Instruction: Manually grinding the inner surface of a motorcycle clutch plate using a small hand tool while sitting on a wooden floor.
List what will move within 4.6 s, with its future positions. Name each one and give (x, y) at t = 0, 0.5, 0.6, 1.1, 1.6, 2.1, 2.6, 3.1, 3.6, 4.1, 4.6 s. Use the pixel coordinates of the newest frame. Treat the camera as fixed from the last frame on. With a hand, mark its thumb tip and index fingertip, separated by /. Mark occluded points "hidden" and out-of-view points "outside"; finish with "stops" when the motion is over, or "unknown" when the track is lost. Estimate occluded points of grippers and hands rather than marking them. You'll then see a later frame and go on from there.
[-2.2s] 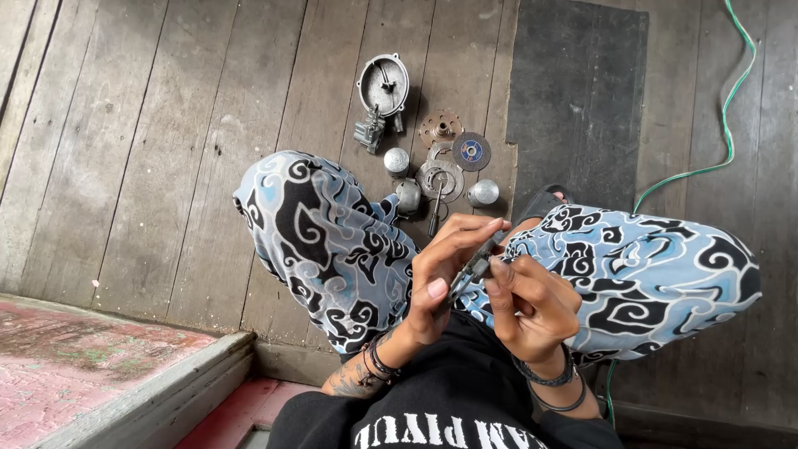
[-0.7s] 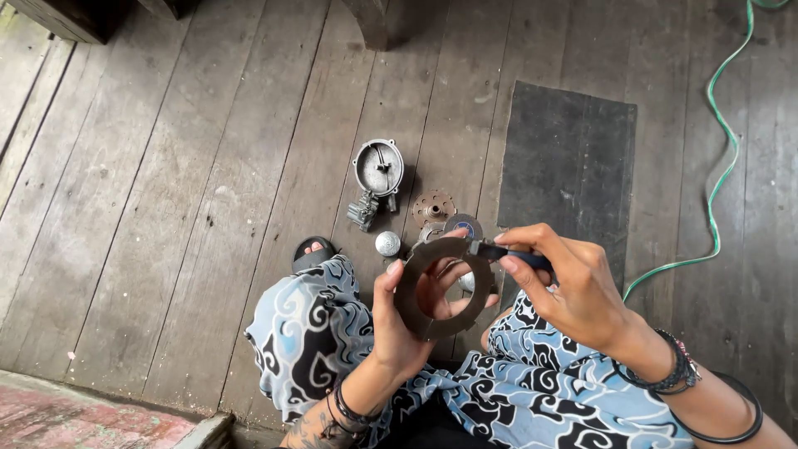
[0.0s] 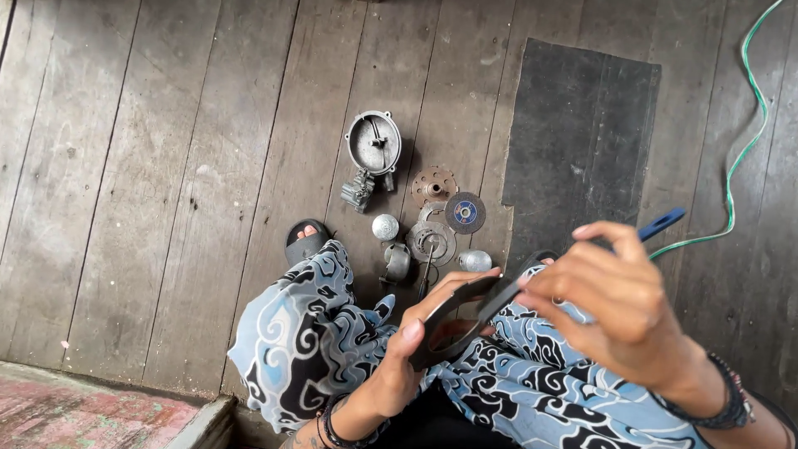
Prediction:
dark metal clutch plate ring: (456, 321) (455, 342) (453, 339) (465, 355) (483, 361) (490, 365) (485, 343) (502, 359) stops
small brush with blue and black handle: (576, 264) (589, 273) (562, 292) (547, 313) (535, 353) (557, 345) (561, 338) (553, 370) (547, 385) (561, 348) (556, 387)
left hand: (424, 320)/(500, 275) (412, 333)/(489, 286) (405, 326)/(484, 279) (413, 411)/(489, 296) outside/(503, 299) outside/(494, 308) outside/(496, 297) (480, 441)/(511, 305) outside/(512, 326) outside/(519, 319) outside/(518, 319)
right hand: (526, 298)/(532, 296) (544, 285)/(553, 273) (544, 294)/(552, 276) (529, 317)/(537, 297) (520, 357)/(532, 344) (531, 341)/(544, 324) (534, 337)/(546, 319) (528, 376)/(534, 353) (522, 391)/(537, 373) (536, 348)/(551, 333) (523, 390)/(533, 368)

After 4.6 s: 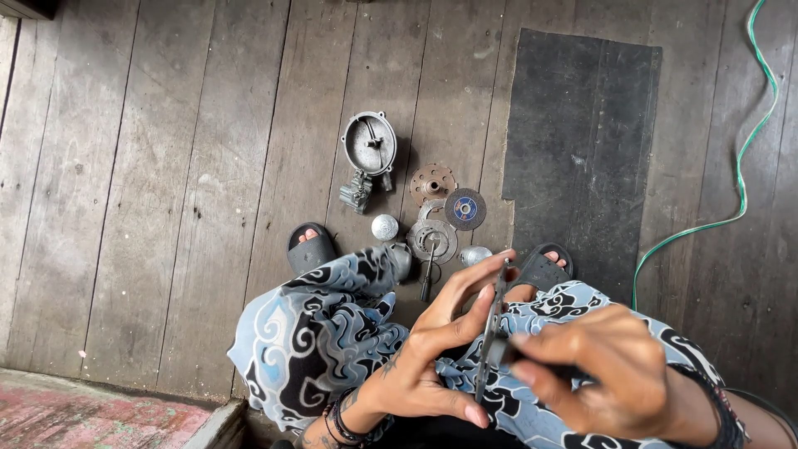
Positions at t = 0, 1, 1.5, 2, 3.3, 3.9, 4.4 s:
dark metal clutch plate ring: (491, 334) (485, 337) (486, 339) (486, 337) (479, 338) (473, 340) (430, 308)
small brush with blue and black handle: (549, 364) (548, 314) (543, 329) (538, 320) (552, 313) (547, 305) (530, 331)
left hand: (490, 429)/(505, 298) (482, 429)/(492, 301) (483, 435)/(497, 306) (484, 427)/(494, 298) (465, 427)/(481, 295) (462, 431)/(469, 304) (392, 377)/(419, 253)
right hand: (516, 368)/(526, 346) (529, 314)/(538, 301) (523, 332)/(536, 320) (525, 327)/(536, 317) (528, 312)/(534, 297) (528, 307)/(532, 290) (514, 335)/(516, 318)

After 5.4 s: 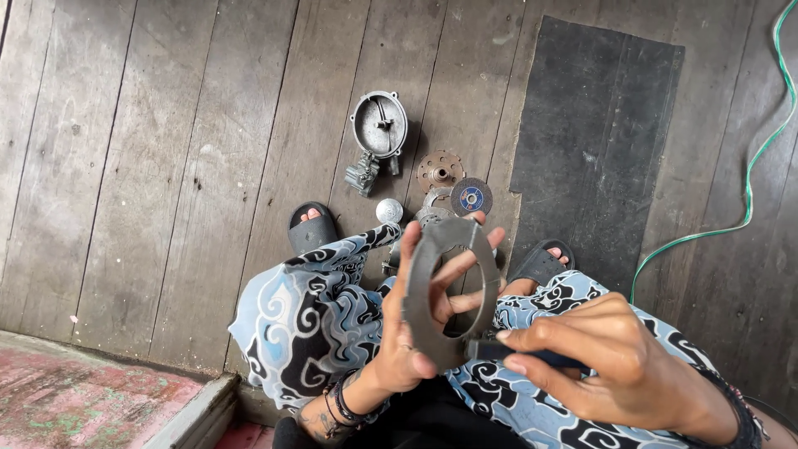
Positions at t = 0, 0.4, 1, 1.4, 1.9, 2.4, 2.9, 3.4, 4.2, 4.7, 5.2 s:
dark metal clutch plate ring: (450, 294) (463, 297) (459, 297) (463, 305) (480, 304) (507, 316) (508, 322) (510, 338) (509, 344) stops
small brush with blue and black handle: (531, 355) (526, 373) (537, 339) (543, 348) (529, 371) (550, 351) (544, 332) (556, 322) (563, 339) (571, 318) (568, 316)
left hand: (426, 360)/(418, 222) (451, 398)/(430, 220) (446, 388)/(426, 210) (449, 397)/(434, 213) (462, 403)/(474, 228) (497, 411)/(516, 251) (508, 421)/(519, 260) (491, 444)/(523, 284) outside/(525, 292) outside/(529, 299) outside/(529, 306)
right hand: (517, 365)/(518, 349) (510, 385)/(518, 369) (520, 347)/(523, 332) (531, 359)/(534, 340) (522, 381)/(524, 365) (530, 360)/(541, 344) (534, 352)/(545, 336) (544, 336)/(557, 322) (542, 351)/(548, 331) (554, 327)/(569, 312) (551, 322)/(563, 311)

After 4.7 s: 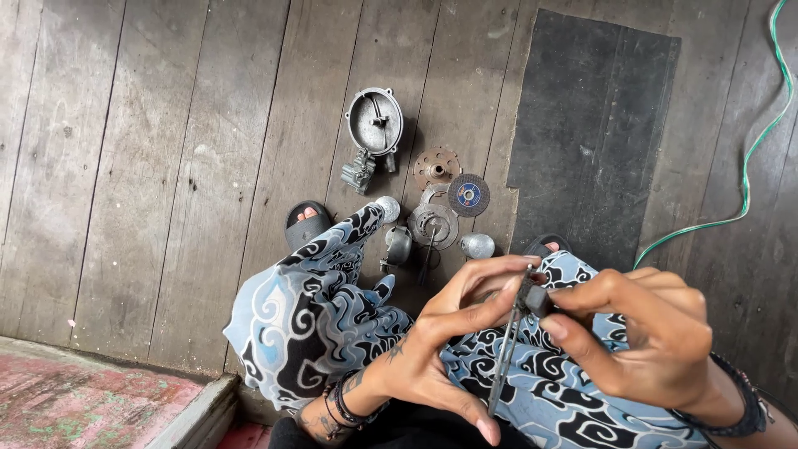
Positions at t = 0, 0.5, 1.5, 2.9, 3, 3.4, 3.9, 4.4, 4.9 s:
dark metal clutch plate ring: (510, 342) (507, 344) (504, 343) (477, 341) (468, 335) (461, 336) (444, 318) (439, 305) (446, 297)
small brush with blue and black handle: (566, 314) (563, 312) (557, 326) (554, 311) (554, 317) (555, 327) (543, 363) (537, 366) (534, 349)
left hand: (488, 447)/(524, 295) outside/(524, 303) (489, 448)/(525, 294) (458, 438)/(478, 280) (453, 429)/(460, 278) (436, 442)/(457, 268) (411, 417)/(423, 238) (408, 406)/(425, 227) (460, 383)/(431, 223)
right hand: (549, 324)/(564, 309) (546, 319)/(558, 308) (539, 340)/(551, 327) (540, 312)/(548, 298) (535, 316)/(541, 304) (537, 326)/(539, 313) (526, 370)/(527, 352) (520, 370)/(520, 353) (520, 358)/(525, 340)

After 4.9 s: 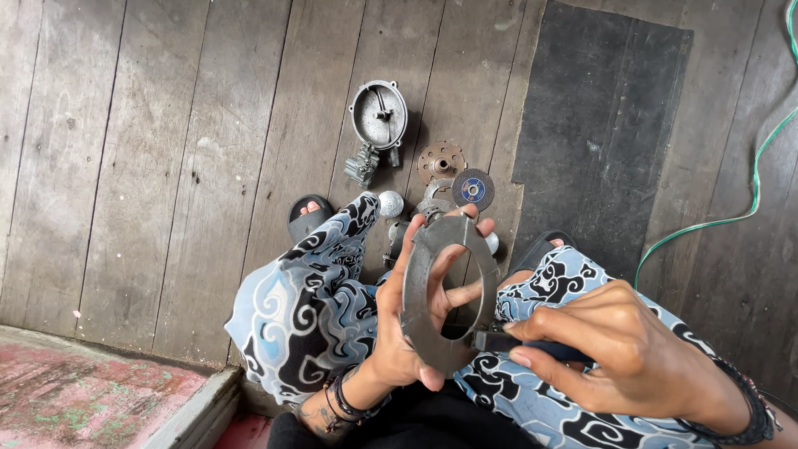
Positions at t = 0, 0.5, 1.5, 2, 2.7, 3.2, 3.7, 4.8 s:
dark metal clutch plate ring: (449, 296) (451, 320) (481, 337) (494, 345) (508, 355) (510, 353) (503, 349) (512, 351)
small brush with blue and black handle: (539, 348) (555, 323) (552, 312) (564, 318) (584, 329) (587, 332) (584, 330) (579, 356)
left hand: (463, 384)/(434, 220) (429, 426)/(427, 245) (465, 433)/(485, 274) (473, 446)/(508, 292) (476, 446)/(525, 306) (487, 446)/(530, 299) (484, 439)/(521, 299) (492, 440)/(534, 304)
right hand: (525, 357)/(529, 340) (534, 325)/(537, 309) (543, 315)/(551, 304) (552, 327)/(561, 314) (564, 328)/(573, 313) (568, 330)/(575, 312) (559, 330)/(563, 309) (552, 358)/(564, 342)

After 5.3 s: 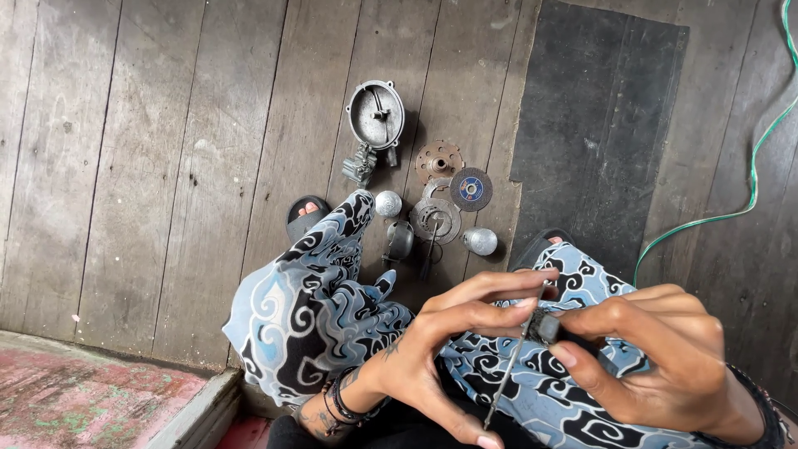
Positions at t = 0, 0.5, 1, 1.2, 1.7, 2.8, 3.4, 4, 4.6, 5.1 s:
dark metal clutch plate ring: (512, 359) (511, 350) (517, 351) (516, 349) (514, 351) (518, 363) (507, 353) (465, 325) (478, 301) (518, 340)
small brush with blue and black handle: (576, 339) (565, 347) (575, 335) (566, 380) (574, 363) (578, 353) (575, 314) (555, 333) (534, 383) (579, 304)
left hand: (493, 445)/(536, 310) (492, 440)/(532, 302) (495, 443)/(536, 300) (491, 444)/(532, 294) (491, 441)/(532, 294) outside/(536, 326) outside/(526, 319) (452, 428)/(451, 269) (475, 401)/(475, 230) (501, 428)/(537, 274)
right hand: (559, 346)/(575, 335) (548, 355)/(559, 347) (560, 343)/(578, 337) (542, 387)/(551, 370) (548, 365)/(561, 356) (558, 354)/(573, 348) (564, 320)/(576, 311) (541, 332)/(545, 320) (521, 391)/(526, 381) (557, 317)/(570, 299)

